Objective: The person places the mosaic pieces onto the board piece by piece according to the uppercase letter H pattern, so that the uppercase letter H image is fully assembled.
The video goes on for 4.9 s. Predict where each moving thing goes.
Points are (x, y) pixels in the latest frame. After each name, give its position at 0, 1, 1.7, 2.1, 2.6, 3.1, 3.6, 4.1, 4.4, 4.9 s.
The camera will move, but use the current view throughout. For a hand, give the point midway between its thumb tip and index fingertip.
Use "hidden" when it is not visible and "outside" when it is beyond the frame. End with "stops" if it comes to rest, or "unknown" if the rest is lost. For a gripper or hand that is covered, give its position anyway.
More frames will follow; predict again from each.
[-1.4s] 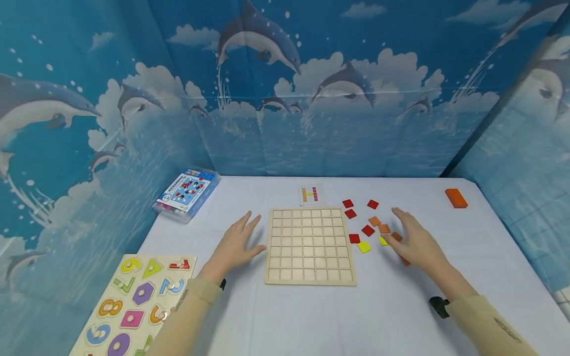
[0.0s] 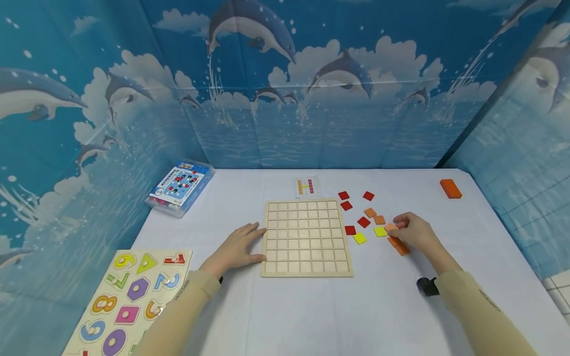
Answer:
orange square mosaic tile: (391, 227) (380, 219) (293, 213) (284, 216) stops
right hand: (401, 227) (391, 217) (302, 209) (293, 212) (291, 213) (293, 213) (342, 210) (388, 208) (392, 208) (387, 213)

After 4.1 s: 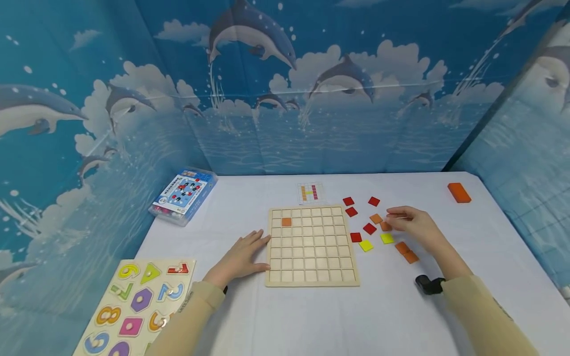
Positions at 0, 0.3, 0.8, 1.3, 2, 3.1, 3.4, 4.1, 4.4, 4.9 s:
orange square mosaic tile: (386, 226) (386, 226) (386, 226) (385, 226) (386, 225) (387, 219) (360, 215) (295, 228) (288, 230) (285, 229)
right hand: (394, 214) (398, 213) (393, 218) (393, 222) (393, 226) (392, 217) (366, 212) (303, 223) (296, 227) (294, 228)

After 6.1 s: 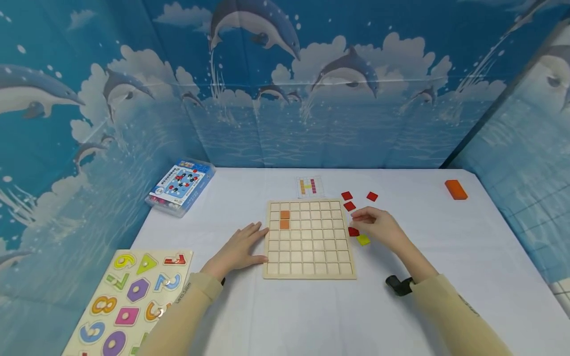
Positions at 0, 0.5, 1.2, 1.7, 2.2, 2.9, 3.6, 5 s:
orange square mosaic tile: (399, 243) (399, 243) (399, 243) (399, 242) (398, 241) (398, 240) (398, 237) (296, 227)
right hand: (359, 220) (403, 224) (409, 230) (406, 234) (404, 238) (404, 240) (401, 238) (303, 226)

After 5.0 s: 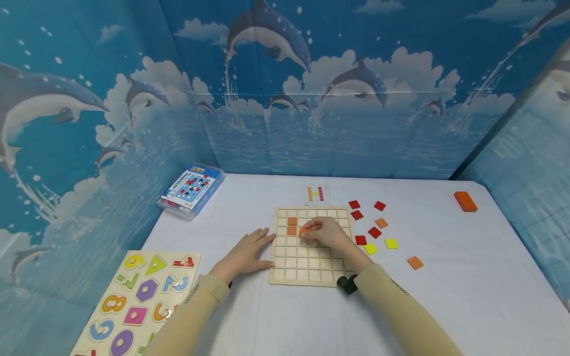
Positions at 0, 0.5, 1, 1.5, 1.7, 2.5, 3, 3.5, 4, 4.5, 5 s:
orange square mosaic tile: (304, 232) (293, 239) stops
right hand: (310, 232) (300, 237) (300, 239) (301, 241) (303, 238) (417, 242) (427, 252) (424, 257) stops

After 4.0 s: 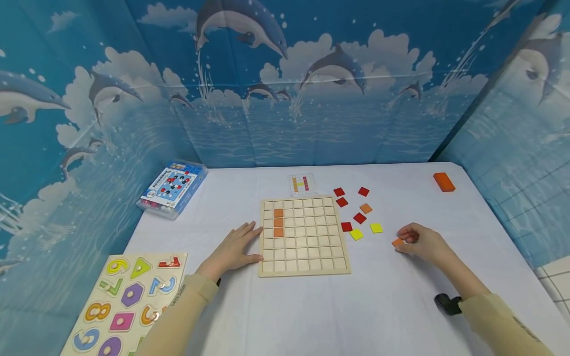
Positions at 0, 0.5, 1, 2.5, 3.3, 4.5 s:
orange square mosaic tile: (398, 242) (397, 244) (397, 242) (281, 241) stops
right hand: (406, 242) (406, 242) (405, 243) (289, 238) (288, 242) (378, 201)

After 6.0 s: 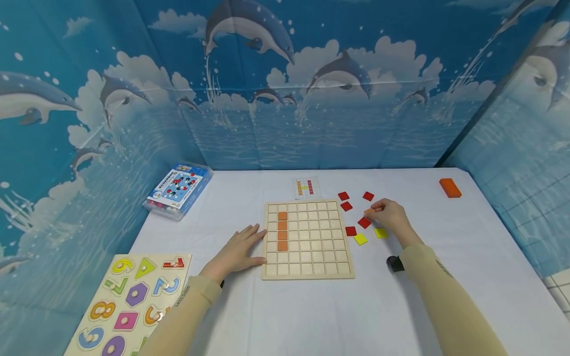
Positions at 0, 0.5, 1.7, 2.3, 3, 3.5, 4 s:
orange square mosaic tile: (370, 214) (372, 212) (331, 224) (286, 255) (282, 258) stops
right hand: (378, 213) (378, 214) (338, 223) (293, 252) stops

